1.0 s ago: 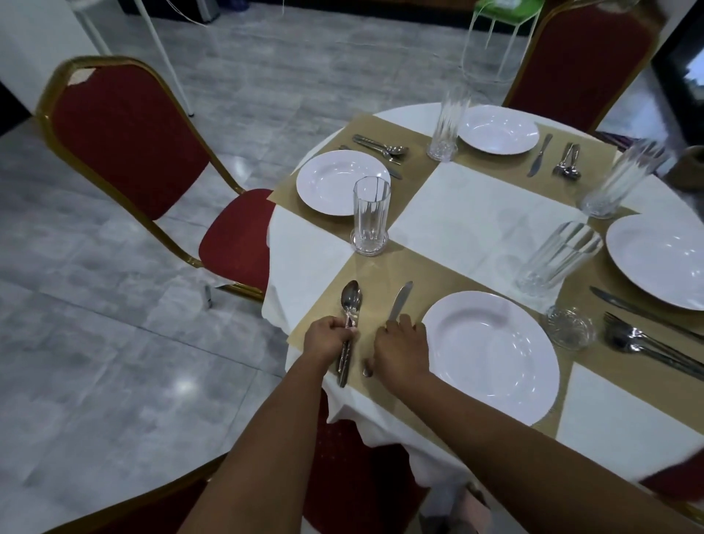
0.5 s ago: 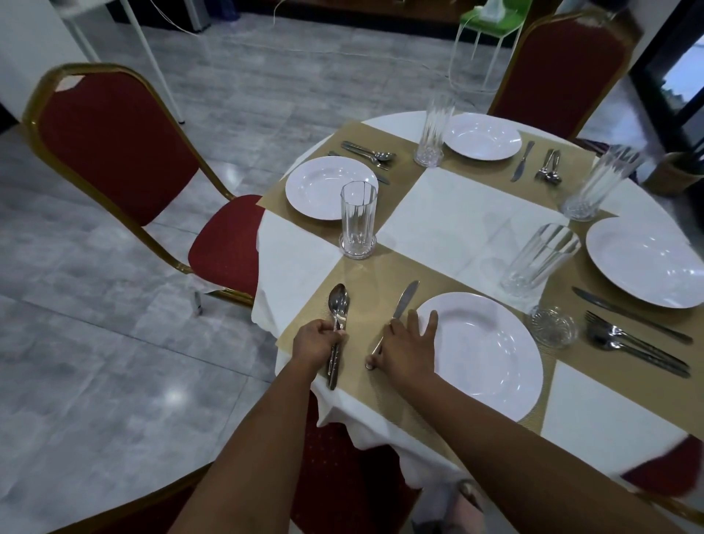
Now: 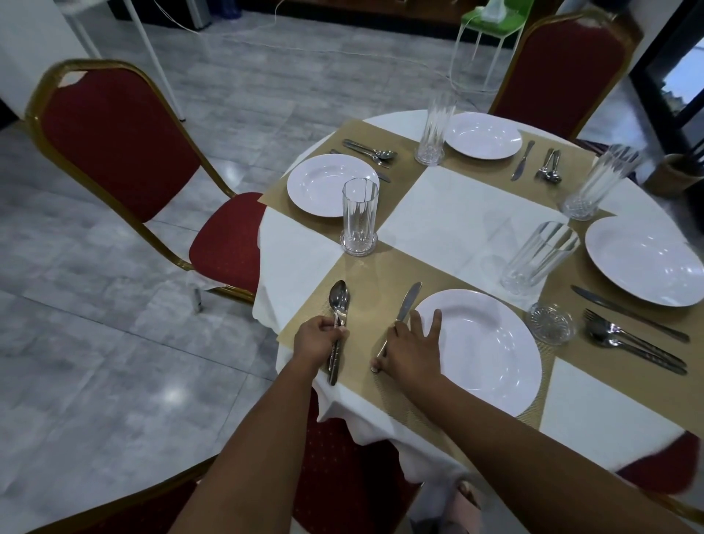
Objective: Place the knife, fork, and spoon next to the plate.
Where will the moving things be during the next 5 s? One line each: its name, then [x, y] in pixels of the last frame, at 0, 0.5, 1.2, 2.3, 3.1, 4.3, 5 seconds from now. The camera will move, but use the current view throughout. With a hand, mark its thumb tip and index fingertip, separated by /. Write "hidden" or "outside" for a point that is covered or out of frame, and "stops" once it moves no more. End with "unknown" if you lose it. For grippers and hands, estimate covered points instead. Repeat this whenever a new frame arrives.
silver spoon: [338, 324] [338, 324] [335, 324] [349, 300] [352, 300] [356, 309] [356, 312]
silver fork: [339, 336] [340, 336] [339, 335] [351, 314] [370, 312] [369, 323] [367, 324]
left hand: [344, 330]/[338, 325] [344, 330]/[338, 326] [342, 329]/[339, 326] [352, 302]/[354, 300] [348, 308]/[350, 302] [348, 331]/[348, 326] [346, 331]/[347, 327]
right hand: [372, 358]/[394, 332] [372, 359]/[393, 330] [370, 361]/[393, 338] [349, 335]/[352, 340] [353, 336]/[355, 336] [354, 347]/[356, 350] [354, 346]/[354, 350]

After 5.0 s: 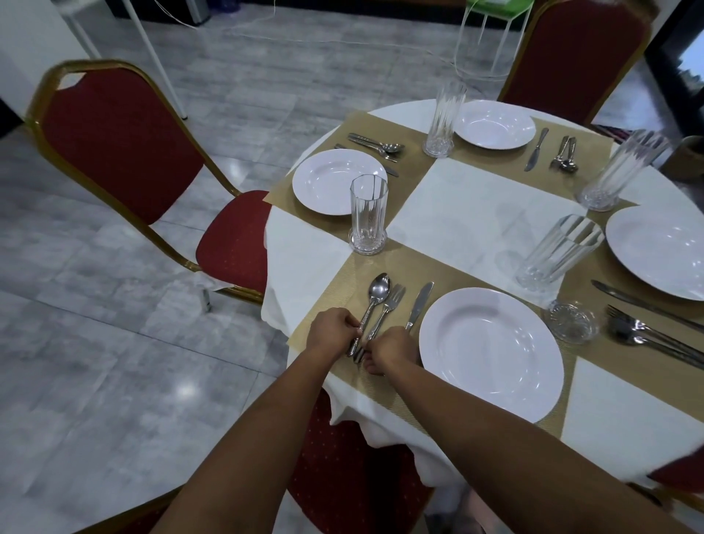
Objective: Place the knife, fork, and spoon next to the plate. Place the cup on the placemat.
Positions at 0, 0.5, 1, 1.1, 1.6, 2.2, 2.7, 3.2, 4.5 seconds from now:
tall clear drinking glass: [559, 253] [559, 253] [559, 253] [559, 253] [559, 253] [559, 253] [563, 250] [557, 246] [598, 291]
left hand: [358, 333]/[359, 329] [357, 332]/[358, 329] [357, 333]/[357, 330] [357, 333]/[357, 330] [353, 332]/[355, 328] [380, 373]/[361, 342] [460, 413]/[416, 390] [473, 421]/[423, 395] [598, 429]/[553, 420]
right hand: [366, 347]/[366, 352] [366, 345]/[366, 351] [362, 348]/[365, 354] [362, 343]/[364, 351] [370, 346]/[365, 354] [483, 287]/[477, 283] [547, 273]/[593, 260] [552, 263]/[575, 250] [604, 312]/[611, 291]

